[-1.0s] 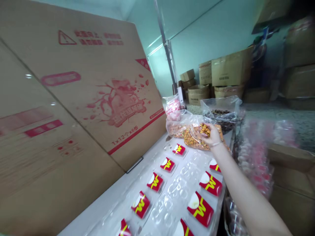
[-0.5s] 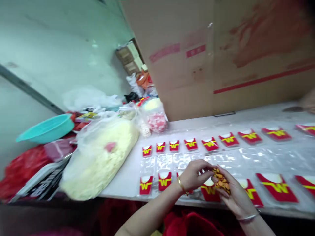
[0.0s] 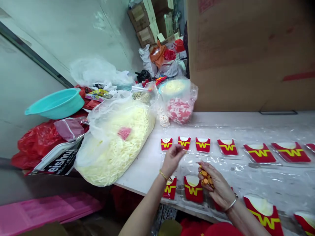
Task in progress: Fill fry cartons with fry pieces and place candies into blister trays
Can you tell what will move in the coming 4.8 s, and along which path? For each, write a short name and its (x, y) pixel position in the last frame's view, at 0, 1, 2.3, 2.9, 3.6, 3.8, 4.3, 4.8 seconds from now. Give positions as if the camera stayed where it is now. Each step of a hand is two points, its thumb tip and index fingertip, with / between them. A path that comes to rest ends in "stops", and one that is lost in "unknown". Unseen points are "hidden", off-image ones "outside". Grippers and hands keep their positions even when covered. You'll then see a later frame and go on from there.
handful of burger candies: (205, 178) (197, 161) (206, 165) (212, 163) (219, 160) (221, 162) (227, 161) (239, 161)
small burger candy: (186, 151) (164, 133) stops
small burger candy: hidden hidden hidden hidden (206, 136) (198, 132) hidden hidden
left hand: (184, 151)/(184, 150) (181, 140)/(181, 136) (180, 132)/(181, 134) (210, 155)/(210, 154) (207, 136)/(205, 135) (198, 131)/(198, 131) (201, 133)/(202, 132) (225, 135)/(224, 136)
right hand: (203, 165)/(202, 166) (195, 147)/(192, 152) (206, 152)/(199, 155) (212, 149)/(206, 156) (217, 150)/(213, 151) (220, 150)/(216, 153) (226, 149)/(222, 152) (240, 149)/(232, 150)

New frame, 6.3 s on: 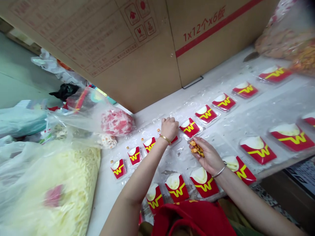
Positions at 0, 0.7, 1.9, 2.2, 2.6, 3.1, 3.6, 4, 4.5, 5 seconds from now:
handful of burger candies: (196, 149) (208, 143) (239, 132) (244, 132) (249, 125) (265, 126) (273, 123) (279, 116) (309, 109) outside
small burger candy: (176, 122) hidden hidden hidden hidden hidden hidden (180, 117) stops
small burger candy: hidden (192, 115) hidden hidden hidden hidden hidden (196, 105) stops
left hand: (177, 125)/(177, 127) (192, 115)/(191, 116) (208, 95)/(209, 96) (209, 96)/(210, 99) (233, 104)/(232, 101) (227, 82)/(227, 83) (228, 82)/(229, 86) (290, 103)/(279, 105) (259, 64)/(261, 64) (251, 69)/(253, 73)
right hand: (195, 138)/(195, 141) (206, 134)/(207, 134) (241, 119)/(233, 121) (246, 118)/(241, 122) (255, 111)/(249, 117) (272, 109)/(259, 111) (283, 106)/(266, 104) (295, 97)/(279, 96) outside/(308, 97) outside

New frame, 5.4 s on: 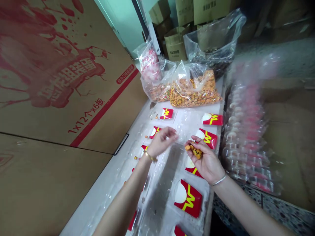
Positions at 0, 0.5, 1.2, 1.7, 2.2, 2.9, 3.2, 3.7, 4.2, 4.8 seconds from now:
handful of burger candies: (194, 151) (207, 145) (216, 146) (222, 152) (210, 174) (218, 185) (220, 196) (218, 217) (216, 233) outside
small burger candy: hidden (198, 134) (196, 124) (198, 123) stops
small burger candy: hidden hidden hidden hidden (199, 158) (194, 147) (193, 143) stops
left hand: (177, 136)/(176, 133) (199, 133)/(198, 136) (197, 123)/(196, 122) (202, 121)/(197, 124) (199, 159)/(200, 156) (192, 144)/(192, 146) (215, 189)/(213, 170) (184, 167)/(183, 170) (209, 223)/(206, 208) (172, 207)/(173, 207)
right hand: (193, 144)/(195, 138) (207, 135)/(204, 135) (217, 135)/(213, 138) (219, 137)/(216, 138) (208, 160)/(206, 165) (215, 170)/(212, 176) (215, 176)/(211, 185) (211, 198)/(206, 194) (208, 212)/(202, 200) outside

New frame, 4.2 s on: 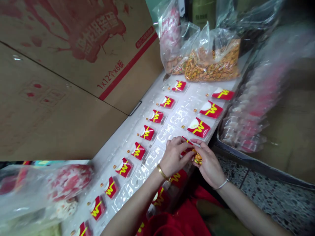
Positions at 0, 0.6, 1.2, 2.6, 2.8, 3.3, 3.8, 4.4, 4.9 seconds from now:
handful of burger candies: (197, 157) (189, 180) (181, 198) (175, 208) (168, 229) outside outside outside outside
left hand: (194, 152)/(194, 147) (170, 148)/(170, 149) (175, 190)/(177, 185) (166, 200)/(165, 188) (159, 218)/(160, 211) (143, 205)/(145, 204) (146, 222)/(145, 206) (123, 232)/(126, 229) (125, 231)/(127, 232)
right hand: (195, 146)/(193, 142) (183, 168)/(182, 164) (173, 183)/(173, 169) (166, 194)/(163, 188) (157, 209)/(155, 205) (149, 217)/(151, 222) (145, 221)/(145, 213) outside/(132, 235) (130, 232)/(129, 232)

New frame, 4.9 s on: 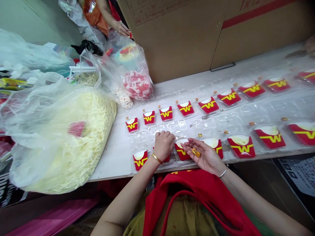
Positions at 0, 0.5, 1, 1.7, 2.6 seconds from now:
handful of burger candies: (196, 153) (193, 153) (184, 155) (170, 158) hidden
small burger candy: hidden hidden (165, 148) (149, 143) (144, 147)
left hand: (174, 139)/(173, 141) (182, 150)/(185, 142) (164, 148)/(164, 148) (150, 150)/(154, 144) (129, 155)/(132, 154)
right hand: (193, 141)/(192, 140) (191, 140)/(189, 140) (174, 148)/(174, 147) (166, 147)/(161, 149) (148, 162)/(152, 157)

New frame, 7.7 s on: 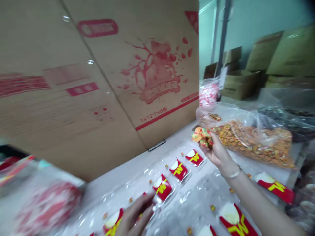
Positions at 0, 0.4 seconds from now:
handful of colorful flat candies: (202, 137) outside
left hand: (157, 200)/(154, 191) outside
right hand: (206, 132)/(205, 135) outside

